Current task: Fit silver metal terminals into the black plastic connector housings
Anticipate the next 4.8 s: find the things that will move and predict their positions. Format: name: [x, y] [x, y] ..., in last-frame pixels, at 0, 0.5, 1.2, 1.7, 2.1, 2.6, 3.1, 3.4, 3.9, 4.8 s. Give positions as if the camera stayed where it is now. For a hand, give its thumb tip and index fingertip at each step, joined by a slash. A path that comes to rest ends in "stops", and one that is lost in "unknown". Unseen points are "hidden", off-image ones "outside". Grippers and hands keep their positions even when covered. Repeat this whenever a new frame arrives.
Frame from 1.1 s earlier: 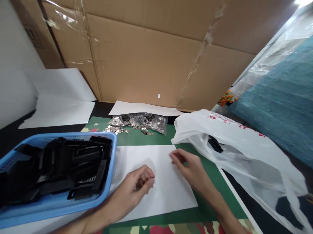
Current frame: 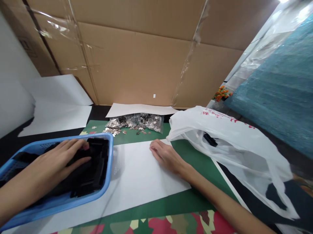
black plastic connector housing: [82, 156] [159, 186] [147, 163] [143, 160] stops
silver metal terminal plate: hidden hidden [157, 153] [152, 154] [151, 155] [150, 158] [149, 160] [148, 159] stops
left hand: [89, 155]/[87, 150] [168, 184]/[163, 185] [155, 164]/[152, 164] [151, 160]/[146, 159] [145, 152]/[149, 160] [144, 152]/[149, 160] [146, 152]/[152, 162] [147, 152]/[154, 163] [145, 152]/[152, 160] [145, 151]/[152, 161]
right hand: [153, 149]/[151, 151] [153, 152]/[154, 151] [154, 156]/[157, 153] [157, 153]/[153, 151] [154, 161]/[149, 155] [152, 163]/[149, 161] [151, 159]/[150, 161] [151, 159]/[147, 157] [150, 163]/[148, 158] [152, 162]/[147, 156]

